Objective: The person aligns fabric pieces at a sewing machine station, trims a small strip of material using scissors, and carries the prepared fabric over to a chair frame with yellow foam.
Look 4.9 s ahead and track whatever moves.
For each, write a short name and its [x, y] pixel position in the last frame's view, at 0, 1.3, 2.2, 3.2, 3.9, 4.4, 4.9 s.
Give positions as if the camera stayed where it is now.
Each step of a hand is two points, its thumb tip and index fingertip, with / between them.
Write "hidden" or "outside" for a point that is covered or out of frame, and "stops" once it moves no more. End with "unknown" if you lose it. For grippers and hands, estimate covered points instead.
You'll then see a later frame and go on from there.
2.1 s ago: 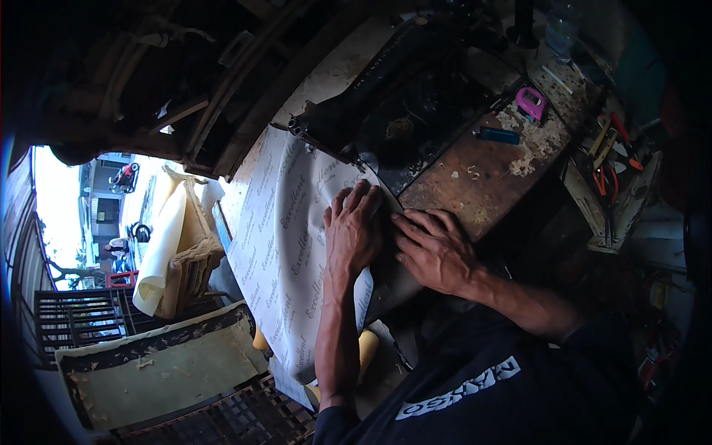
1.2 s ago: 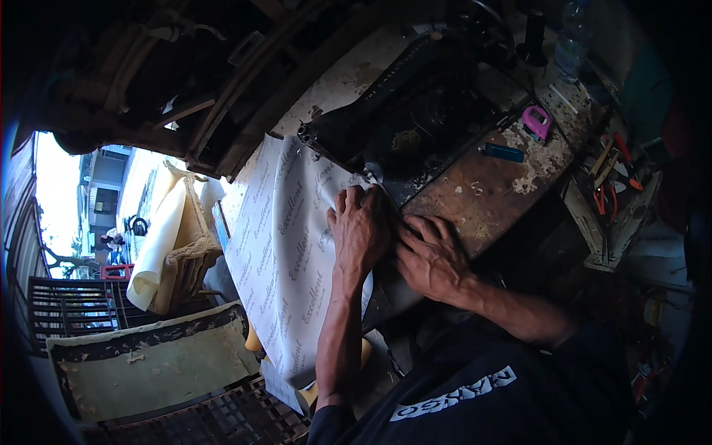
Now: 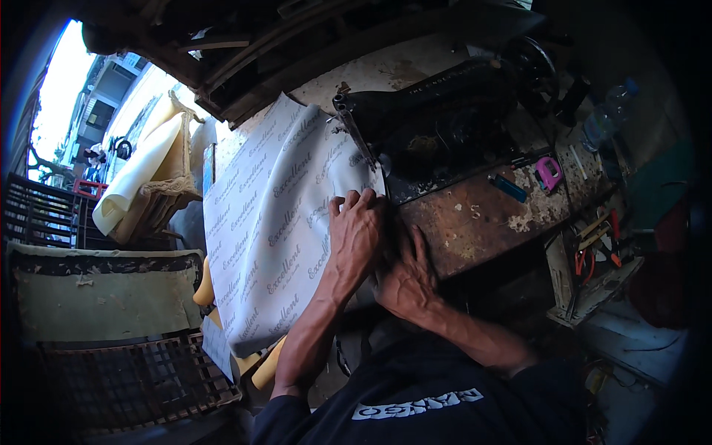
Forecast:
left hand: [379, 216]/[382, 199] [376, 225]/[378, 201] [380, 208]/[382, 190] [379, 205]/[380, 185] [366, 228]/[373, 196] [372, 227]/[377, 199] [384, 206]/[380, 197]

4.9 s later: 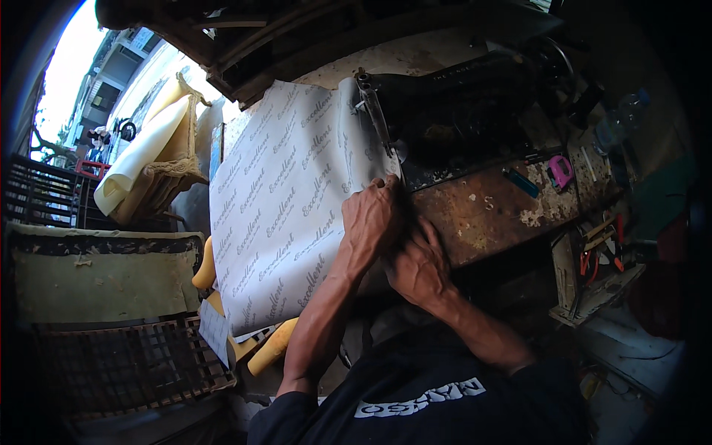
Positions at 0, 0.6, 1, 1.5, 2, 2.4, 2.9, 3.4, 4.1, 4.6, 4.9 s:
brown vinyl strip: hidden hidden hidden hidden hidden [365, 279] hidden hidden hidden [405, 206] [367, 317]
left hand: [395, 193]/[390, 184] [383, 195]/[384, 168] [383, 220]/[386, 187] [393, 219]/[400, 195] [391, 205]/[393, 180] [392, 192]/[390, 170] [384, 214]/[385, 193] [394, 218]/[399, 193] [390, 193]/[397, 170] [373, 203]/[373, 173] [384, 226]/[379, 191]
right hand: [386, 253]/[383, 235] [391, 250]/[387, 235] [390, 260]/[387, 232] [393, 274]/[391, 258] [387, 258]/[382, 235] [385, 250]/[379, 228] [376, 273]/[372, 252] [378, 276]/[375, 255] [382, 253]/[381, 224] [389, 255]/[383, 231] [388, 268]/[382, 246]

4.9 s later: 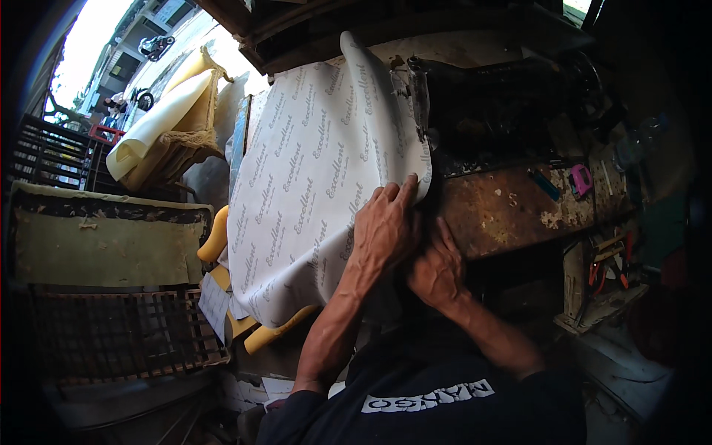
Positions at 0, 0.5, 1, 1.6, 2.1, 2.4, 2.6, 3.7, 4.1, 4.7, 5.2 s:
large white printed fabric sheet: [323, 178] [331, 179] [334, 178] [329, 167] [335, 166] [334, 166] [337, 161] [334, 167] [328, 163] [324, 154] [332, 162]
brown vinyl strip: [384, 300] [387, 301] [386, 302] [385, 273] [393, 267] [398, 263] [401, 260] [402, 274] [400, 265] [398, 250] hidden
left hand: [412, 210]/[411, 176] [427, 218]/[431, 190] [423, 218]/[431, 188] [420, 195]/[428, 169] [391, 251]/[389, 210] [391, 203]/[385, 176] [425, 226]/[413, 196] [421, 244]/[421, 203] [419, 229]/[418, 187] [416, 209]/[416, 170] [410, 246]/[413, 178]
right hand: [410, 254]/[407, 231] [404, 259]/[405, 236] [402, 257]/[402, 236] [404, 236]/[405, 221] [413, 231]/[412, 227] [413, 233]/[410, 215] [411, 256]/[410, 243] [412, 267]/[415, 250] [408, 252]/[413, 234] [407, 238]/[413, 217] [420, 235]/[422, 222]

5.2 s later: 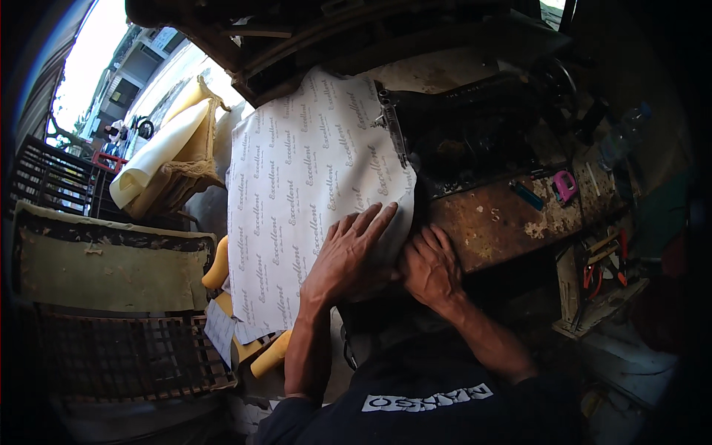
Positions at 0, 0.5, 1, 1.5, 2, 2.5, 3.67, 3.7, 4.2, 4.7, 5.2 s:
large white printed fabric sheet: [311, 195] [304, 212] [314, 191] [310, 189] [313, 188] [313, 182] [301, 169] [301, 170] [316, 176] [317, 181] [311, 177]
brown vinyl strip: hidden hidden hidden hidden hidden [421, 299] [405, 265] [404, 267] [396, 278] [391, 274] [389, 273]
left hand: [392, 268]/[389, 203] [355, 275]/[368, 244] [369, 268]/[393, 218] [375, 270]/[411, 222] [376, 270]/[411, 224] [373, 251]/[406, 209] [368, 212]/[394, 174] [369, 213]/[396, 178] [383, 240]/[401, 218] [393, 242]/[408, 223] [389, 234]/[407, 214]
right hand: [402, 256]/[404, 244] [413, 235]/[430, 193] [424, 262]/[405, 240] [426, 273]/[406, 255] [431, 272]/[411, 254] [424, 256]/[405, 237] [414, 215]/[397, 198] [414, 217]/[398, 200] [405, 261]/[404, 244] [396, 295]/[400, 271] [392, 286]/[397, 261]

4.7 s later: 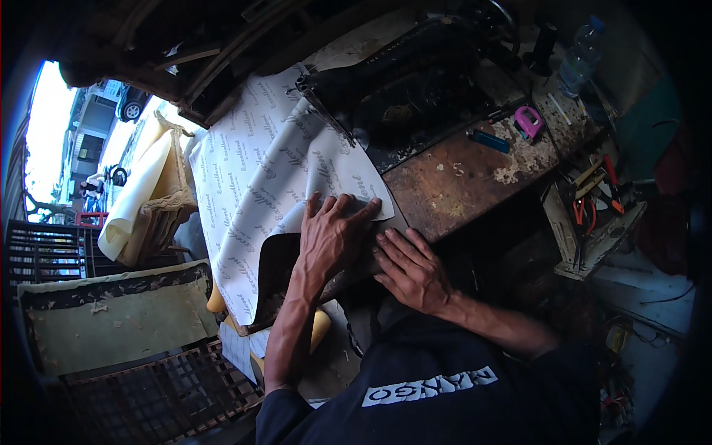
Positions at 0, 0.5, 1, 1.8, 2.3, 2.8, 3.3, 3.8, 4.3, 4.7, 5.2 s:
large white printed fabric sheet: [276, 180] [270, 178] [266, 177] [259, 173] [259, 171] [254, 178] [247, 177] [254, 174] [250, 176] stops
brown vinyl strip: [373, 254] [370, 253] [363, 252] [366, 261] [386, 265] [387, 254] [389, 251] [390, 217] stops
left hand: [365, 222]/[376, 199] [360, 215]/[373, 190] [354, 200]/[363, 176] [348, 185]/[358, 162] [343, 173]/[354, 152] [340, 168]/[350, 148] [342, 167]/[352, 146] [340, 160]/[353, 141] [335, 168]/[350, 144] stops
right hand: [382, 274]/[379, 248] [374, 266]/[373, 239] [364, 253]/[363, 223] [355, 232]/[358, 210] [351, 216]/[351, 194] [347, 208]/[346, 181] [348, 204]/[347, 177] [362, 99]/[356, 101] [362, 86]/[343, 83] [368, 80]/[348, 80] [364, 84]/[345, 88]

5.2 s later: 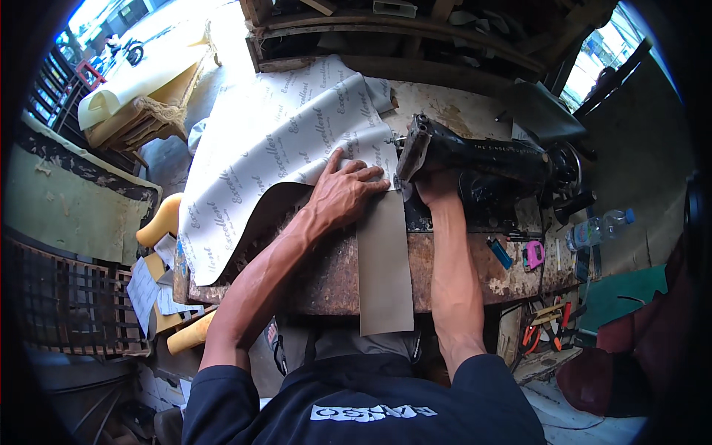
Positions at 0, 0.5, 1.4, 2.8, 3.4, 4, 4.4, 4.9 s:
large white printed fabric sheet: [273, 147] [290, 135] [271, 194] [263, 206] [253, 244] [256, 228] [274, 236] [297, 230]
brown vinyl strip: [384, 265] [353, 263] [372, 295] [376, 302] [438, 313] [491, 289] [469, 292] [422, 309]
orange-handled scissors: [526, 346] [526, 346] [526, 346] [529, 298] [529, 361] stops
left hand: [360, 191]/[384, 179] [304, 196]/[326, 186] [314, 288]/[325, 274] [335, 293]/[344, 273] [418, 307]/[421, 287] [432, 261]/[444, 256] [431, 304]/[432, 293] [437, 310]/[442, 301]
right hand: [434, 142]/[416, 133] [506, 286]/[500, 278] [533, 337]/[538, 321] [514, 301]/[516, 293] [413, 377]/[439, 310] [501, 315]/[519, 298] [534, 289]/[547, 251] [465, 293]/[425, 261]

